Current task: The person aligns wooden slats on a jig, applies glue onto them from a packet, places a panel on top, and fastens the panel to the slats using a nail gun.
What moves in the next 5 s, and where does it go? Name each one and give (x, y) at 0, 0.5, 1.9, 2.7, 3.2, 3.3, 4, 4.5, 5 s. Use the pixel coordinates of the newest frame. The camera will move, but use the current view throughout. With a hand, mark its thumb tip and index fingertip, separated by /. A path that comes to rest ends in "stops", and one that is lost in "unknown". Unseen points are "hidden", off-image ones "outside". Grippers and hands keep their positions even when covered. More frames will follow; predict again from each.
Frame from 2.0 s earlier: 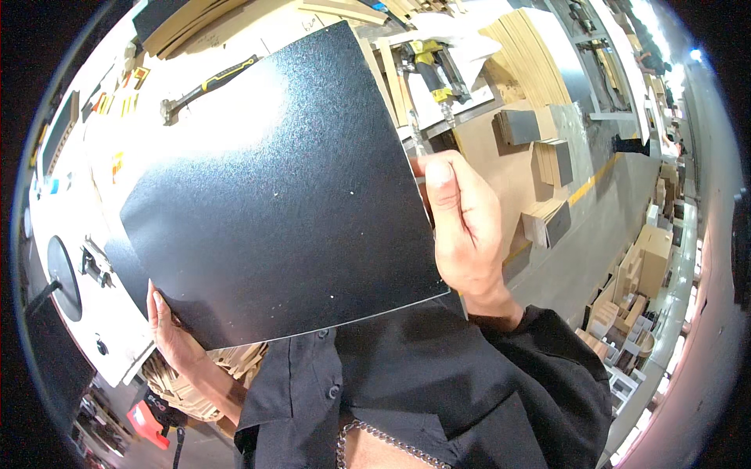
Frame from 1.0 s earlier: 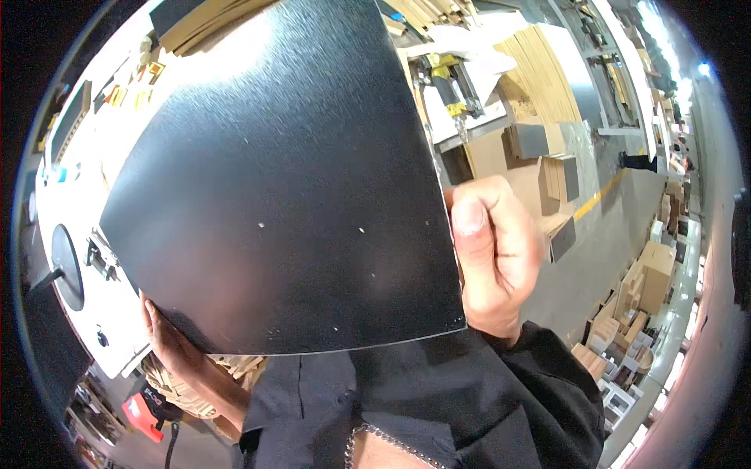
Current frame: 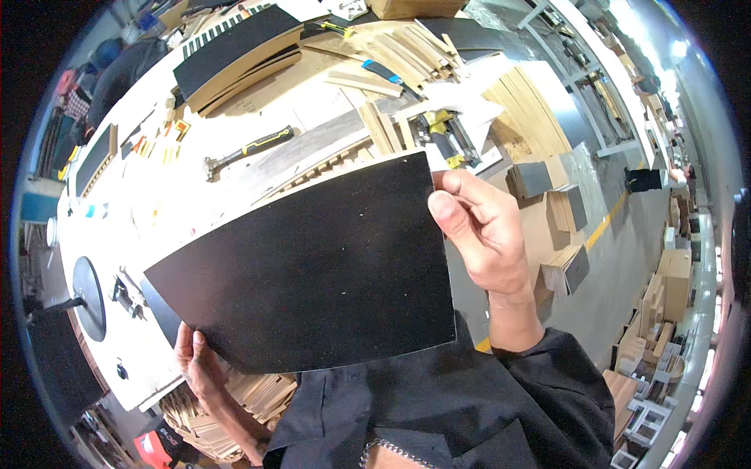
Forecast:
black rectangular panel: (315, 272) (324, 284) (308, 250) (330, 229) (316, 229) (311, 234) (310, 228) (313, 227) (319, 219)
left hand: (197, 333)/(192, 311) (209, 340)/(206, 322) (210, 310)/(180, 312) (275, 272)/(266, 271) (268, 269)/(253, 266) (266, 270)/(250, 268) (264, 272)/(249, 272) (272, 267)/(256, 263) (255, 259)/(251, 254)
right hand: (430, 201)/(426, 198) (430, 217)/(427, 214) (467, 203)/(484, 158) (401, 199)/(405, 189) (371, 198)/(378, 195) (370, 200)/(378, 197) (364, 202)/(374, 200) (367, 201)/(376, 190) (486, 446)/(452, 455)

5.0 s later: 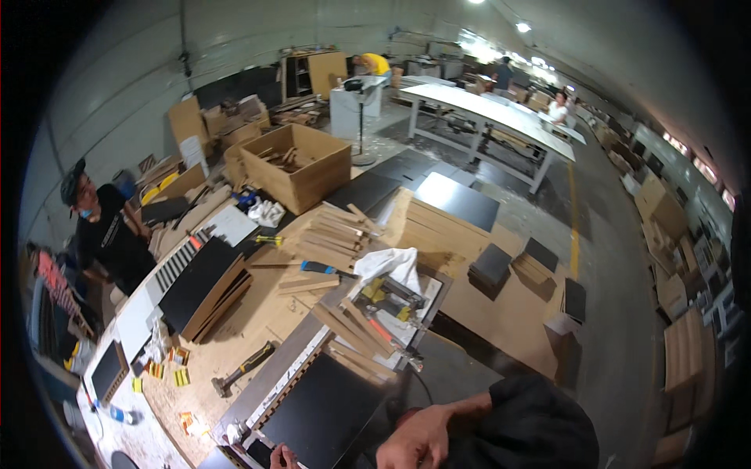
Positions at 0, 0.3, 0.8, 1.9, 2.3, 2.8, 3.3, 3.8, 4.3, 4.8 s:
left hand: (283, 448)/(279, 445) (293, 434)/(295, 437) (288, 444)/(291, 441) (277, 461)/(283, 455) (281, 467)/(287, 460) (276, 465)/(283, 461) (273, 463)/(284, 460) (287, 430)/(297, 428) outside/(281, 464) outside
right hand: outside outside outside outside outside outside outside outside outside (344, 452)/(344, 442)

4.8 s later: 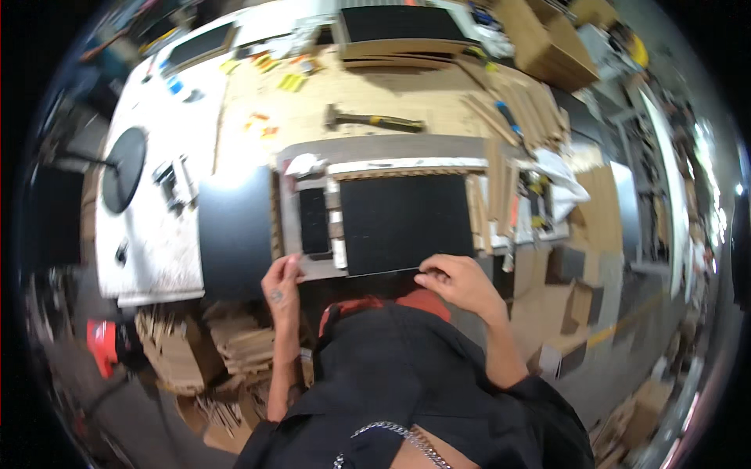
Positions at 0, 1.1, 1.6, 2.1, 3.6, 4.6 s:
yellow pneumatic nail gun: (536, 199) (536, 199) (536, 199) (536, 199) (598, 233) (483, 180)
left hand: (292, 258)/(298, 258) (330, 250)/(332, 267) (398, 282)/(399, 237) (435, 178)/(418, 164) (520, 270)/(528, 216) (430, 181)/(418, 167)
right hand: (422, 280)/(428, 271) (608, 205)/(624, 205) (447, 270)/(441, 238) (426, 276)/(425, 242) (610, 249)/(596, 232) (477, 196)/(479, 182)

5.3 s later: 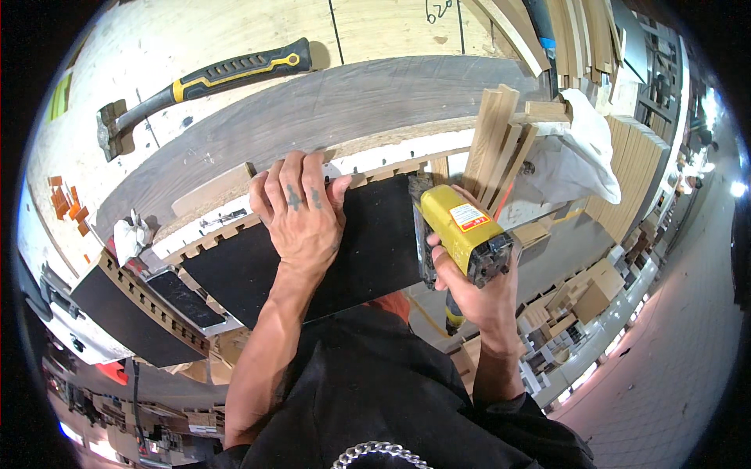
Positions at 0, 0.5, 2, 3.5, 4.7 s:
yellow pneumatic nail gun: (460, 234) (439, 240) (404, 257) (346, 274) (275, 292)
left hand: (344, 175)/(317, 152) (350, 177)/(319, 152) (205, 255)/(190, 262) (208, 261)/(198, 270) (214, 261)/(200, 257)
right hand: (436, 258)/(452, 201) (418, 265)/(435, 205) (385, 278)/(403, 211) (339, 299)/(352, 226) (291, 314)/(293, 242)

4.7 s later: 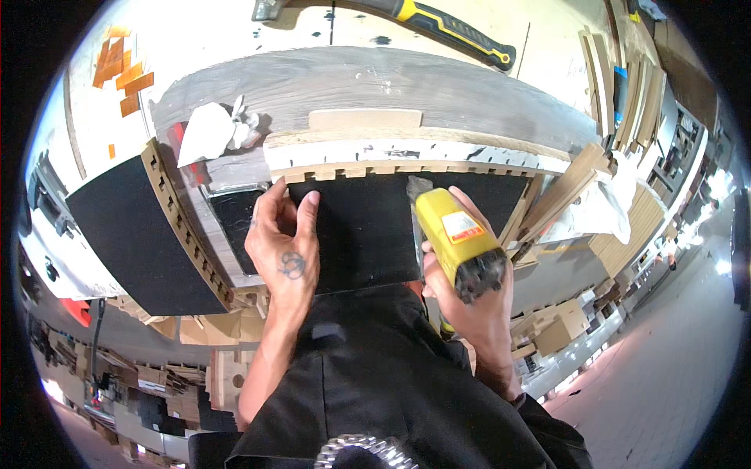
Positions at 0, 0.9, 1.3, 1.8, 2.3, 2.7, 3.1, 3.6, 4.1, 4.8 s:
yellow pneumatic nail gun: (458, 240) (413, 240) (391, 242) (392, 237) (372, 237) (369, 231) (414, 273) (359, 312) (352, 314) (379, 330)
left hand: (313, 197)/(286, 188) (318, 197)/(293, 179) (317, 196)/(296, 178) (317, 196)/(300, 177) (312, 202)/(300, 178) (313, 202)/(302, 176) (325, 285)/(301, 277) (347, 271)/(324, 263) (338, 280)/(314, 276) (366, 275)/(344, 262)
right hand: (427, 270)/(452, 201) (384, 269)/(405, 195) (366, 275)/(381, 197) (368, 269)/(384, 195) (349, 273)/(362, 195) (349, 263)/(358, 194) (403, 301)/(392, 239) (369, 331)/(341, 290) (363, 327)/(333, 292) (385, 339)/(360, 302)

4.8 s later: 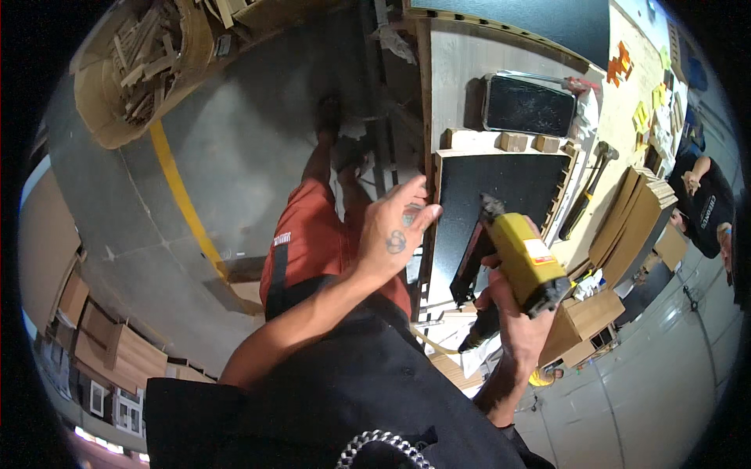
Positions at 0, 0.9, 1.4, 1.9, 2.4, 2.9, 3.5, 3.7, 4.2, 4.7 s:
yellow pneumatic nail gun: (519, 260) (485, 240) (482, 254) (486, 245) (489, 246) (487, 266) (482, 277) (483, 274) (478, 289) (480, 296)
left hand: (438, 211)/(420, 178) (447, 214)/(438, 194) (443, 220)/(430, 199) (452, 223)/(440, 198) (456, 226)/(443, 198) (448, 225)/(439, 208) (444, 235)/(437, 222) (444, 236)/(439, 225) (447, 247)/(439, 233) (446, 267)/(434, 242)
right hand: (490, 274)/(519, 228) (459, 261)/(483, 216) (457, 270)/(478, 224) (469, 259)/(476, 236) (474, 260)/(477, 233) (471, 276)/(478, 249) (467, 288)/(474, 264) (464, 286)/(471, 261) (462, 298)/(468, 275) (468, 306)/(474, 284)

